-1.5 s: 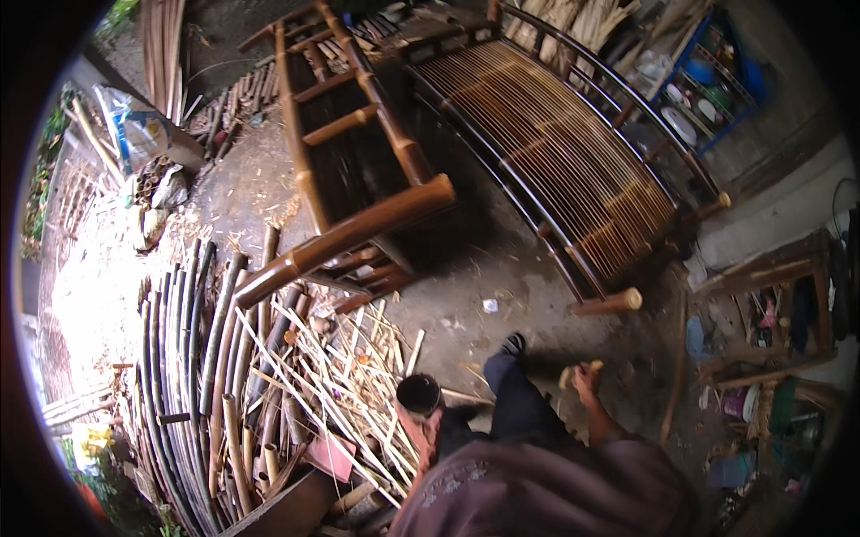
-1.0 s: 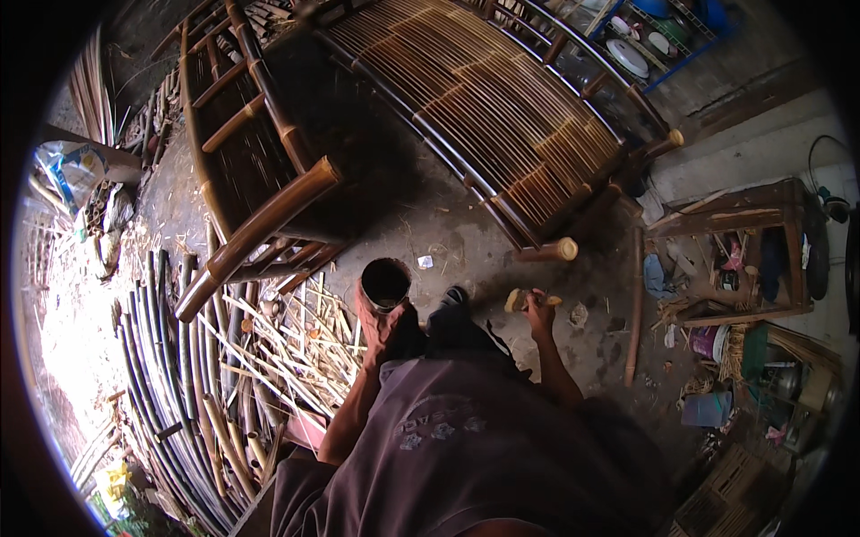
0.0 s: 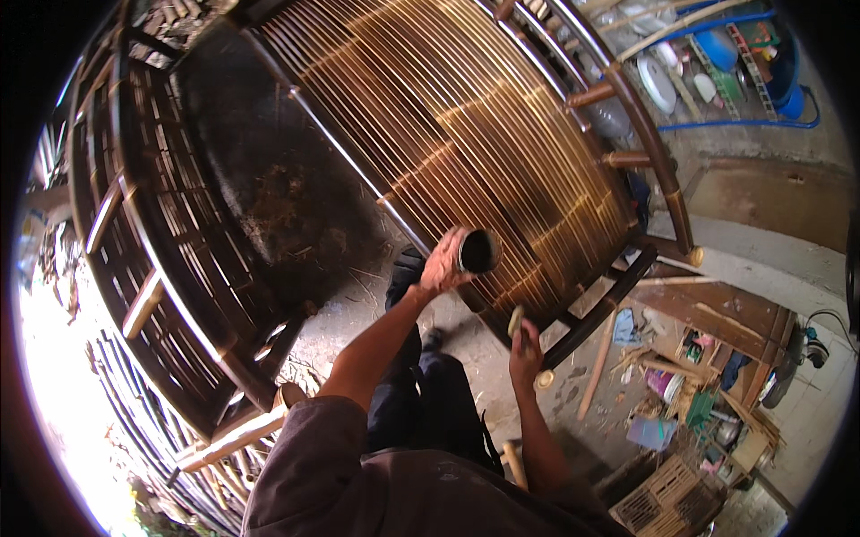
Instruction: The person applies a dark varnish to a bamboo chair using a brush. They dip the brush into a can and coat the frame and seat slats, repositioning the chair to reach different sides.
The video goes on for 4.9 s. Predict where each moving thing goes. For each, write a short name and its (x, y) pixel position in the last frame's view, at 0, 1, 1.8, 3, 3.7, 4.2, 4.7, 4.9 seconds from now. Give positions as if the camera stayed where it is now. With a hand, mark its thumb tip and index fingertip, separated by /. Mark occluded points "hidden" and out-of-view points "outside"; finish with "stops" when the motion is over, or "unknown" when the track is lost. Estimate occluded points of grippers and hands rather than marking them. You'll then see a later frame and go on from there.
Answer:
small green varnish can: (476, 251) (473, 211) stops
wooden-handled paintbrush: (517, 326) (495, 207) (492, 215) hidden (474, 218) stops
bamboo bench with pale slatted seat: (168, 242) (168, 242) (168, 242) (168, 242) (155, 210) (140, 208) (131, 174) (122, 182)
left hand: (472, 276)/(466, 230) (456, 254)/(442, 220) (405, 314)/(392, 296) (185, 186)/(187, 183) (238, 254)/(237, 239) (240, 258)/(217, 262) (256, 264)/(235, 256) (249, 282)/(234, 271)
right hand: (518, 330)/(523, 321) (503, 228)/(489, 202) (504, 228)/(504, 207) (245, 79)/(254, 89) (164, 38)/(163, 65) (144, 55)/(139, 80) (141, 39)/(134, 65) (125, 53)/(118, 80)

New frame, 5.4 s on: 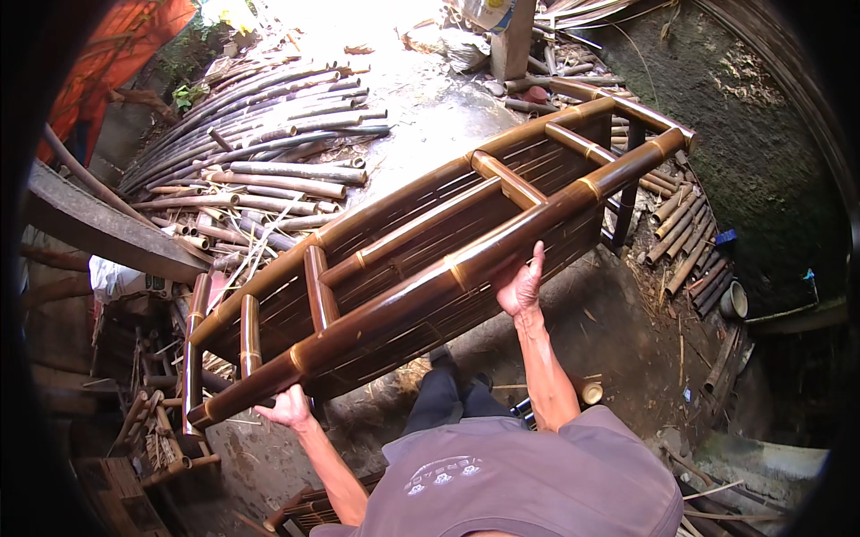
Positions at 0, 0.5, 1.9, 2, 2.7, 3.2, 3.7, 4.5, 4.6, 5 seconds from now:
bamboo bench with pale slatted seat: (430, 262) (424, 251) (357, 231) (360, 222) (363, 236) (311, 247) stops
left hand: (251, 407)/(263, 374) (229, 366)/(239, 341) (432, 471)/(437, 475) (446, 479)/(452, 482) (462, 454)/(471, 457) (453, 438)/(461, 441) (465, 403)/(467, 408) (552, 397)/(555, 393) (553, 393)/(555, 389) (513, 419)/(518, 417)
right hand: (541, 245)/(505, 233) (451, 237)/(445, 231) (397, 160)/(391, 165) (398, 159)/(392, 164) (349, 115)/(348, 122) (378, 171)/(382, 174) (477, 256)/(480, 254) (420, 307)/(421, 308) (419, 303)/(423, 303) (397, 333)/(399, 332)

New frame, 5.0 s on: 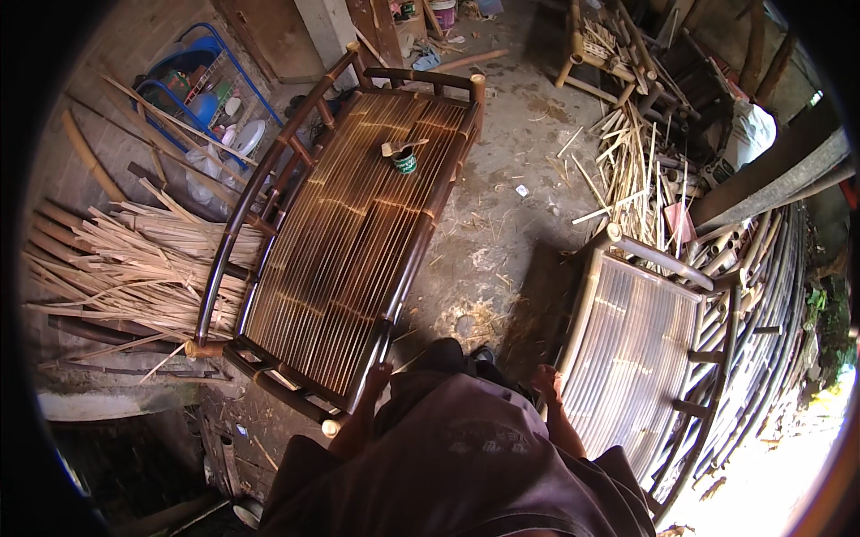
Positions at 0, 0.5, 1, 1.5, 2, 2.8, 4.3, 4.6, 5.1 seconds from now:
small green varnish can: (404, 161) (404, 161) (404, 161) (426, 157) (439, 151) (532, 124) (577, 87) (580, 93) (586, 97)
wooden-handled paintbrush: (400, 146) (400, 146) (400, 146) (418, 143) (429, 131) (535, 96) (591, 31) (596, 59) (607, 64)
left hand: (394, 362)/(391, 365) (422, 263)/(419, 261) (442, 188)/(413, 176) (445, 172)/(422, 168) (461, 171)/(433, 164) (544, 151)/(512, 129) (564, 113)/(576, 87) (565, 117)/(581, 91) (570, 117)/(585, 95)
right hand: (542, 370)/(540, 369) (543, 350)/(543, 352) (507, 231)/(504, 240) (522, 236)/(522, 248) (484, 169)/(486, 183) (562, 120)/(554, 125) (593, 80)/(596, 79) (585, 97)/(588, 98) (587, 93)/(595, 92)

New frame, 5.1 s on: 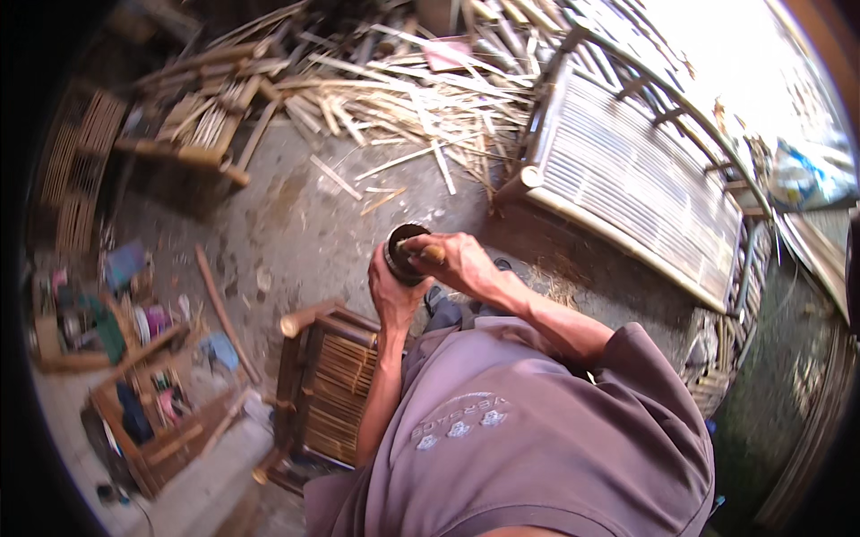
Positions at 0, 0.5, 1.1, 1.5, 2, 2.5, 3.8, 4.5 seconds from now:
small green varnish can: (407, 254) (455, 177) (568, 103) (610, 120) (622, 162) (627, 170) stops
wooden-handled paintbrush: (422, 251) (487, 175) (613, 113) (652, 173) (635, 208) (643, 202) (716, 143) (684, 120)
left hand: (432, 278)/(383, 244) (471, 210)/(431, 163) (563, 130)/(562, 89) (595, 135)/(609, 111) (610, 174)/(622, 154) (604, 176)/(612, 151) (583, 15)/(576, 6) (573, 8)/(566, 0)
right hand: (419, 262)/(410, 243) (481, 185)/(480, 170) (621, 113)/(613, 110) (661, 181)/(658, 181) (645, 216)/(640, 216) (655, 208)/(649, 209) (706, 133)/(708, 131) (678, 109)/(680, 108)

